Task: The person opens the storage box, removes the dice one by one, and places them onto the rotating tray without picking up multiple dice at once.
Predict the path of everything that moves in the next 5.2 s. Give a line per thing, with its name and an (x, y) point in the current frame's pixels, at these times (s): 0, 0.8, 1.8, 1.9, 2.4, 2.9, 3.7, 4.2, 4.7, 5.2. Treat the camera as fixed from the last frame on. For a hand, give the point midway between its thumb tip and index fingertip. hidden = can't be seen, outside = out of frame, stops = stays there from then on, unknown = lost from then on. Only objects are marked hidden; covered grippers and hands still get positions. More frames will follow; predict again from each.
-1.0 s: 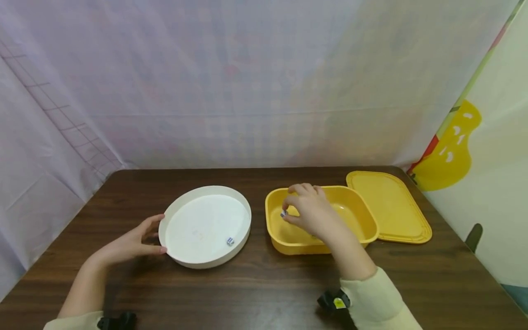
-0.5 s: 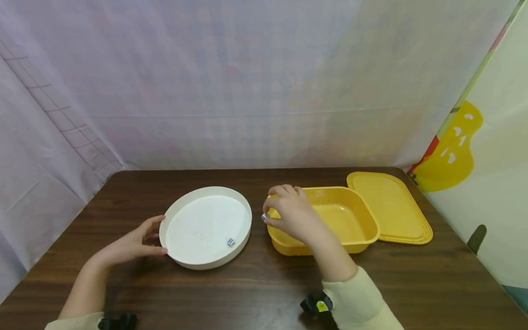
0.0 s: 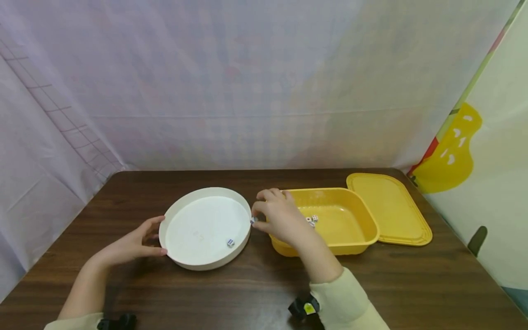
small white die: (252, 221) (239, 223) (236, 239) stops
right hand: (261, 221) (248, 222) (244, 228) (245, 228) (249, 227) (253, 224) (272, 222) (292, 215) (306, 213) (316, 212)

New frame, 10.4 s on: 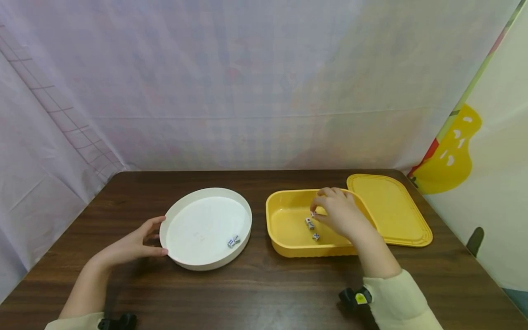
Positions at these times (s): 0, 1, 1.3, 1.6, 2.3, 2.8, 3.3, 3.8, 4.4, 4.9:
small white die: (313, 214) (304, 215) (301, 216) (295, 216) (278, 217) (266, 220) (255, 222) (244, 224) (233, 229) (225, 234)
right hand: (318, 213) (310, 215) (306, 216) (301, 216) (284, 217) (273, 219) (264, 222) (253, 223) (242, 228) (234, 233)

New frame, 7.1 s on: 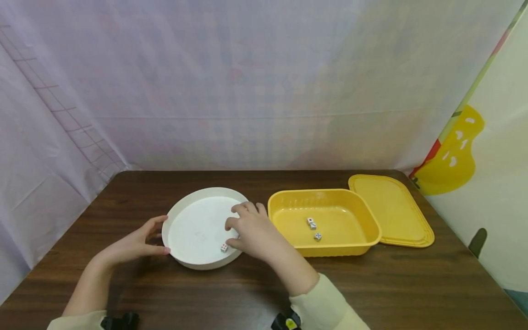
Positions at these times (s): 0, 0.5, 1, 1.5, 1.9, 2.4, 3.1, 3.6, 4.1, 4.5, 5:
right hand: (235, 235) (245, 231) (259, 229) (270, 227) (280, 225) (293, 222) (307, 217) (312, 217) (314, 218) (316, 220) (318, 224)

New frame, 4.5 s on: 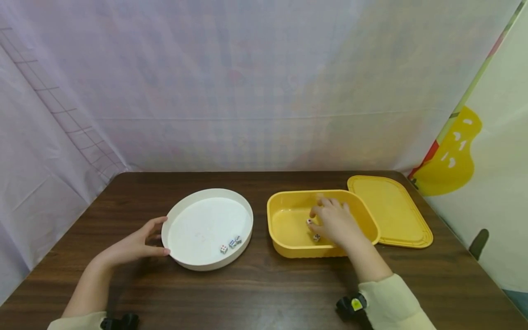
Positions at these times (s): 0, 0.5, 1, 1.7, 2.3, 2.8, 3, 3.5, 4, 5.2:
small white die: hidden hidden (313, 226) (314, 223) (311, 218) (308, 216) (307, 215) (296, 215) (287, 214) (250, 221)
right hand: (315, 220) (318, 224) (318, 225) (317, 223) (316, 219) (314, 217) (311, 217) (301, 216) (293, 215) (259, 221)

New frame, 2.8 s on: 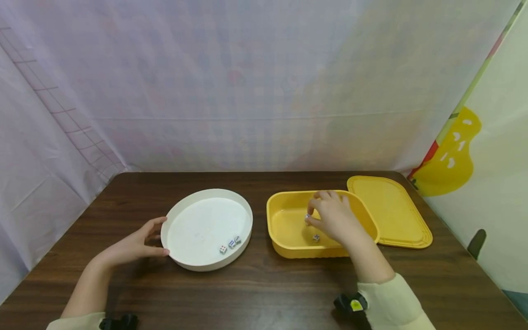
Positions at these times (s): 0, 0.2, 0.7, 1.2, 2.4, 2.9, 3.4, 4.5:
small white die: (308, 216) (306, 215) (295, 215) (287, 215) (250, 222) (241, 225) (234, 228) (230, 231)
right hand: (313, 218) (311, 217) (301, 216) (293, 216) (259, 221) (249, 225) (243, 227) (239, 231)

